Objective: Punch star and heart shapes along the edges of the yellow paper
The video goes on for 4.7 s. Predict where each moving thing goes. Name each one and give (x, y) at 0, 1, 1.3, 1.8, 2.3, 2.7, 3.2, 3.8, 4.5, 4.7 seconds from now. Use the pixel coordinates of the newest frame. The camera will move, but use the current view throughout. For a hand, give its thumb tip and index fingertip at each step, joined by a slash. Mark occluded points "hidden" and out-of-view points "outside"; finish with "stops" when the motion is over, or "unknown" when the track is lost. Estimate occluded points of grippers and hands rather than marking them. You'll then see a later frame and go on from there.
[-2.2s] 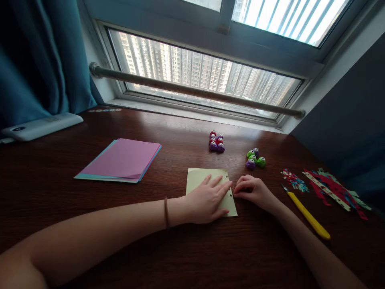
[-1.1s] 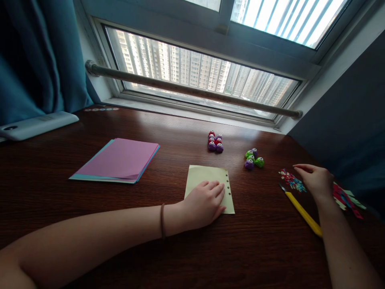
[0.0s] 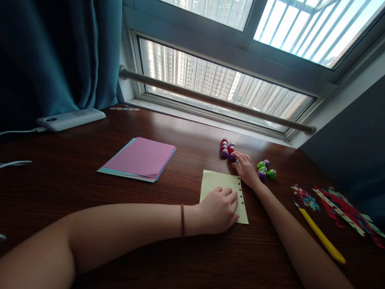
purple craft punch: (232, 157) (253, 194) (253, 203) (252, 205) (250, 207) (247, 207) stops
left hand: (240, 218)/(238, 202) (242, 224)/(237, 200) (241, 222)/(237, 200) (241, 222)/(237, 199) (243, 222)/(236, 197) (242, 223)/(237, 197) (242, 223)/(237, 196) stops
right hand: (235, 164)/(232, 154) (257, 203)/(257, 190) (256, 209)/(253, 197) (255, 213)/(251, 199) (251, 217)/(248, 199) stops

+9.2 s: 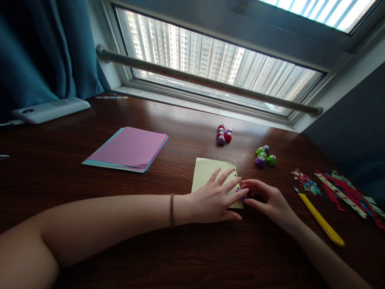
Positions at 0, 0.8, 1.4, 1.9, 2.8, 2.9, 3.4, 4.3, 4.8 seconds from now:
purple craft punch: (242, 195) (244, 198) hidden hidden hidden (244, 198) (244, 196) (263, 167) (263, 167)
left hand: (241, 221)/(249, 191) (242, 220)/(246, 193) (241, 218)/(243, 193) (241, 218)/(243, 193) (241, 220)/(244, 194) (241, 219)/(245, 194) (241, 219)/(250, 190) (240, 214)/(243, 182) (240, 212)/(243, 182)
right hand: (246, 201)/(243, 183) (235, 160)/(231, 151) (235, 165)/(231, 157) (235, 164)/(230, 158) (235, 166)/(229, 161) (234, 165)/(229, 161) (251, 172)/(248, 164) (263, 170)/(269, 158) (263, 169)/(271, 158)

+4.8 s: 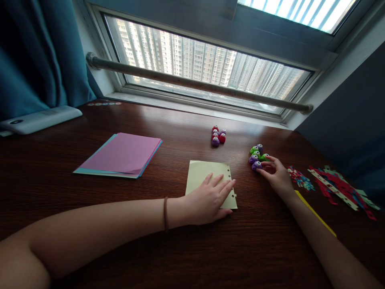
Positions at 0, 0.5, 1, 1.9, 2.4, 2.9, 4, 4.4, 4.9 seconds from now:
right hand: (257, 168)/(264, 157) (251, 175)/(251, 170) (237, 196)/(237, 195) (237, 197)/(238, 198) (260, 173)/(260, 172) (307, 161)/(309, 161) (238, 160)/(235, 158) (218, 146)/(213, 136) (220, 146)/(214, 140)

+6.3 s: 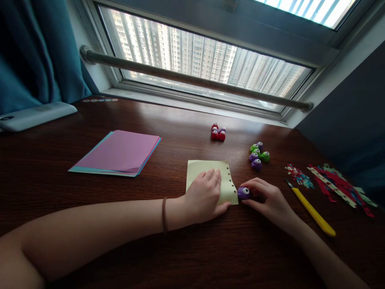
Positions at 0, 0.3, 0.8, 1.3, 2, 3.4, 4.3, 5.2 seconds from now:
purple craft punch: (244, 193) (244, 191) (242, 192) (240, 195) (237, 197) (236, 197) (237, 199) (234, 200)
left hand: (230, 205)/(223, 176) (229, 204)/(223, 176) (230, 205)/(223, 176) (230, 204)/(222, 175) (230, 204)/(223, 174) (233, 209)/(238, 180) (236, 218)/(246, 192) (235, 217)/(240, 194)
right hand: (245, 200)/(242, 190) (245, 198)/(243, 188) (244, 200)/(241, 189) (241, 204)/(240, 188) (243, 204)/(239, 188) (242, 207)/(240, 178) (250, 166)/(244, 161) (224, 162)/(227, 154)

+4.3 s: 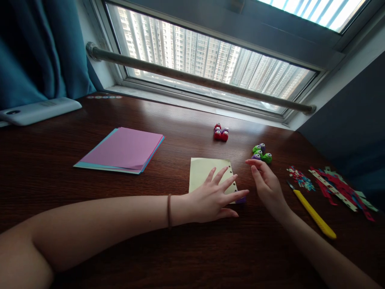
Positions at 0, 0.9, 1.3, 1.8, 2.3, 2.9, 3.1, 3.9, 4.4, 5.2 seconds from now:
purple craft punch: (240, 198) (237, 200) (239, 200) (238, 201) (238, 201) (240, 199) (239, 196) (261, 171) (262, 169) (265, 162)
left hand: (238, 217)/(249, 192) (237, 217)/(243, 194) (238, 219)/(243, 194) (238, 221)/(243, 194) (238, 221)/(244, 194) (238, 218)/(250, 190) (238, 213)/(240, 180) (235, 211)/(240, 182) (226, 198)/(236, 180) (227, 199)/(237, 181)
right hand: (253, 166)/(247, 161) (227, 162)/(230, 155) (229, 163)/(231, 157) (231, 163)/(231, 157) (231, 163)/(229, 157) (243, 195)/(240, 175) (240, 201)/(238, 174) (262, 173)/(265, 163) (260, 170)/(266, 162) (258, 173)/(258, 170)

